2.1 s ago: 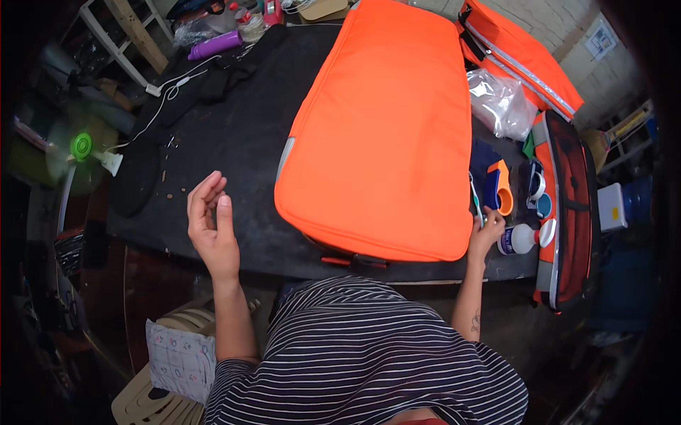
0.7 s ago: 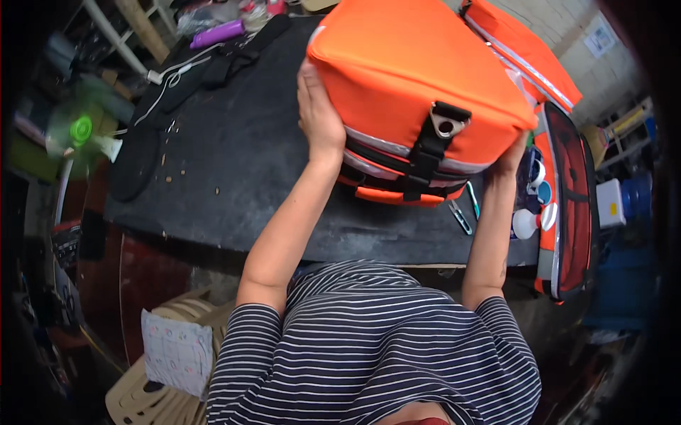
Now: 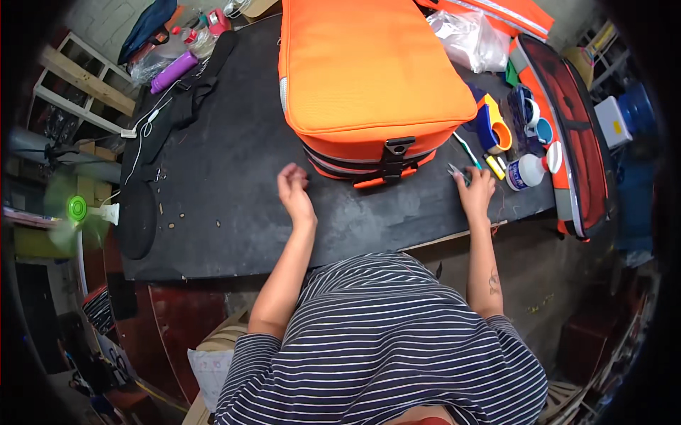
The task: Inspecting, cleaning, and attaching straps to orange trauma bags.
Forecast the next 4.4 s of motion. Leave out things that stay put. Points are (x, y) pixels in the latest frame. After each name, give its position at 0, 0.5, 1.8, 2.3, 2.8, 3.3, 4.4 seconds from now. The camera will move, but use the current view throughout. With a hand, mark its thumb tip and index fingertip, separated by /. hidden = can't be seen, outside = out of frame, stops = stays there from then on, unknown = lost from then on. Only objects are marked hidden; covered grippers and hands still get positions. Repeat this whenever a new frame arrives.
yellow lighter: (495, 167) (495, 167) (378, 201) (378, 190) stops
left hand: (296, 172)/(294, 164) (352, 182)/(353, 180) (362, 189)/(358, 180) (362, 189)/(360, 182) (337, 169)/(358, 172) (339, 184)/(342, 169) unknown
right hand: (459, 176)/(469, 170) (414, 168)/(424, 168) (366, 199)/(378, 190) (369, 184)/(383, 181) stops

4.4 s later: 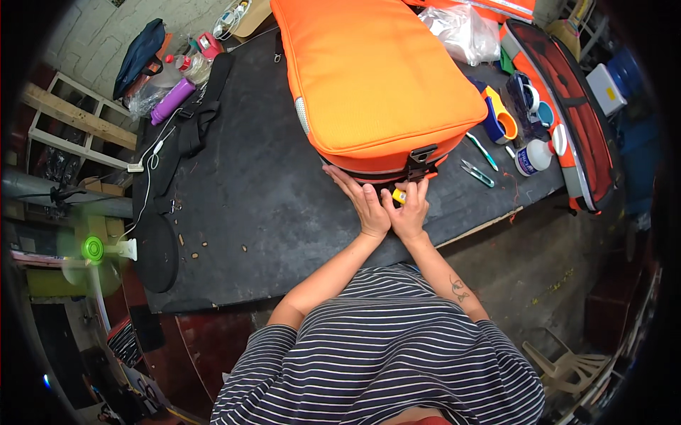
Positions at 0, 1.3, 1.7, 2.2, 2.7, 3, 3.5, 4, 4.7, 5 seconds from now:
yellow lighter: (399, 195) (494, 173) (439, 188) stops
teal thread snips: (478, 174) (478, 174) (466, 168) (483, 179) (461, 175) (446, 172) (451, 175) (458, 177) (435, 175) (433, 175)
right hand: (387, 190)/(401, 186) (482, 165)/(496, 161) (457, 176)/(464, 162) (470, 171)/(472, 164) (473, 160)/(466, 160) (431, 168)/(435, 167) (431, 174)/(440, 167) (455, 187)/(449, 163) (440, 184)/(442, 175) (439, 184)/(443, 177)

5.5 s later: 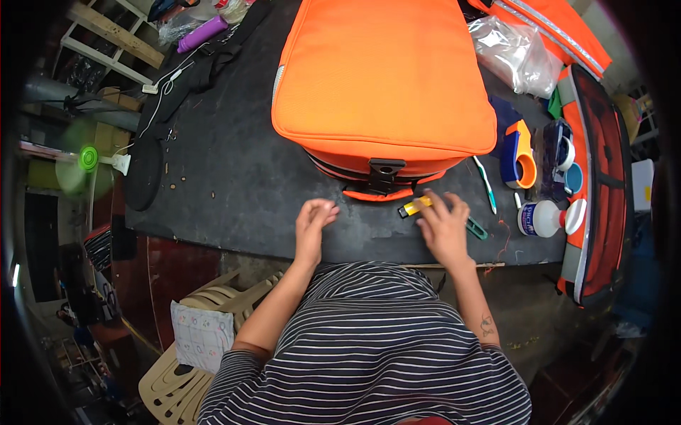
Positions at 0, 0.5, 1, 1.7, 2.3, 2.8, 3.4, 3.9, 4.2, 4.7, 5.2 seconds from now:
black shoulder strap with orange pad: (240, 37) (240, 37) (240, 37) (240, 37) (240, 48) (178, 30) (223, 52) outside outside (222, 116) (260, 189)
yellow lighter: (415, 206) (457, 210) stops
left hand: (330, 206)/(330, 203) (365, 201)/(351, 182) (371, 180)/(371, 181) (228, 187)/(227, 185) (216, 76)/(201, 72) outside (93, 66)/(96, 34) (143, 59)/(128, 48) (153, 48)/(156, 43) (148, 118)/(145, 105) (209, 173)/(230, 157)
right hand: (425, 222)/(424, 202) (451, 215)/(460, 200) (427, 215)/(428, 207) (307, 241)/(305, 239) (264, 228)/(264, 226) (242, 155)/(246, 149) (161, 40)/(162, 30) unknown

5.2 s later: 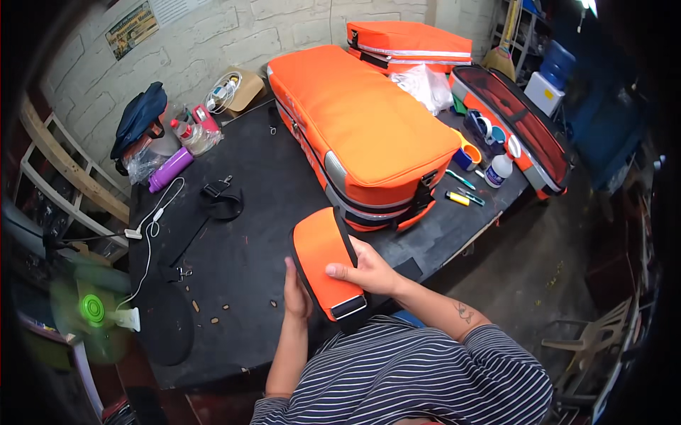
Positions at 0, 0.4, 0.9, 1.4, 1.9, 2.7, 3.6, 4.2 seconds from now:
black shoulder strap with orange pad: (328, 266) (308, 257) (277, 233) (253, 251) (218, 189) (240, 115) (343, 171) (399, 95)
left hand: (293, 259)/(298, 244) (268, 271)/(287, 241) (258, 245)/(276, 221) (225, 245)/(225, 230) (175, 172)/(182, 167) (175, 77)/(185, 71) (143, 257)/(107, 225) (417, 171)/(418, 132)
right hand: (327, 269)/(317, 238) (353, 263)/(352, 265) (420, 217)/(423, 218) (375, 307)/(371, 284) (430, 326)/(424, 314) (466, 316)/(465, 314) outside (427, 178)/(416, 169)

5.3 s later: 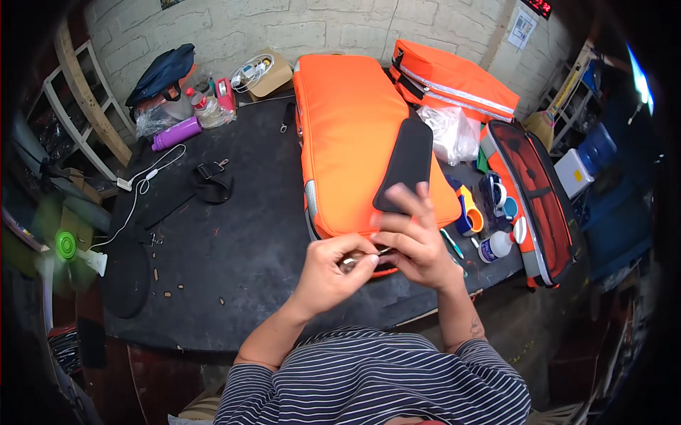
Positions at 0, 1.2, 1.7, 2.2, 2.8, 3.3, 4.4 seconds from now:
large orange trauma bag: (367, 154) (367, 154) (367, 154) (367, 154) (367, 154) (367, 154) (267, 220)
black shoulder strap with orange pad: (406, 165) (415, 154) (437, 153) (432, 159) (426, 160) (419, 153) (267, 221)
left hand: (373, 256)/(372, 255) (402, 250)/(386, 247) (398, 249)/(406, 233) (414, 244)/(408, 242) (415, 240)/(413, 237) (419, 243)/(419, 236) (203, 332)/(184, 316)
right hand: (383, 252)/(384, 228) (421, 239)/(413, 218) (436, 232)/(441, 220) (427, 226)/(432, 225) (433, 214)/(441, 216) (431, 200)/(439, 203) (345, 180)/(300, 148)

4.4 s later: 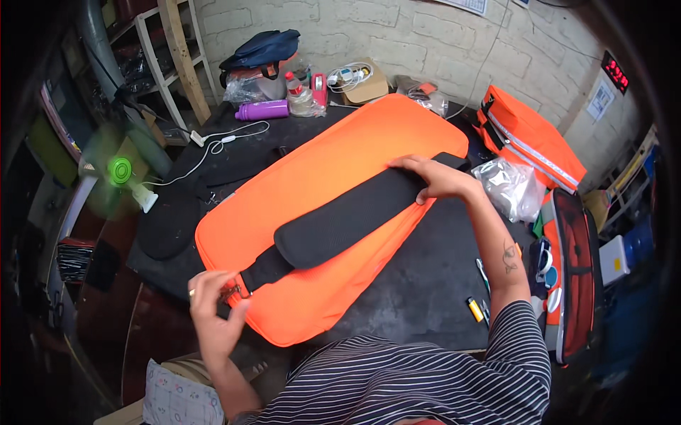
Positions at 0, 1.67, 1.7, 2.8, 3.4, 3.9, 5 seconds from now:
large orange trauma bag: (332, 218) (306, 220) (307, 221) (370, 181) stops
black shoulder strap with orange pad: (346, 218) (299, 222) (299, 222) (384, 174) (377, 149) (390, 142) (372, 146)
left hand: (245, 299)/(232, 278) (144, 292)/(160, 286) (142, 290)/(159, 283) (416, 108)/(400, 68) (431, 77)/(421, 82) (442, 79)/(435, 84) (425, 105)/(424, 103)
right hand: (421, 204)/(390, 162) (427, 167)/(428, 148) (421, 186)/(420, 156) (451, 85)/(452, 78) (446, 117)/(445, 111) (447, 109)/(441, 107) (429, 101)/(432, 103)

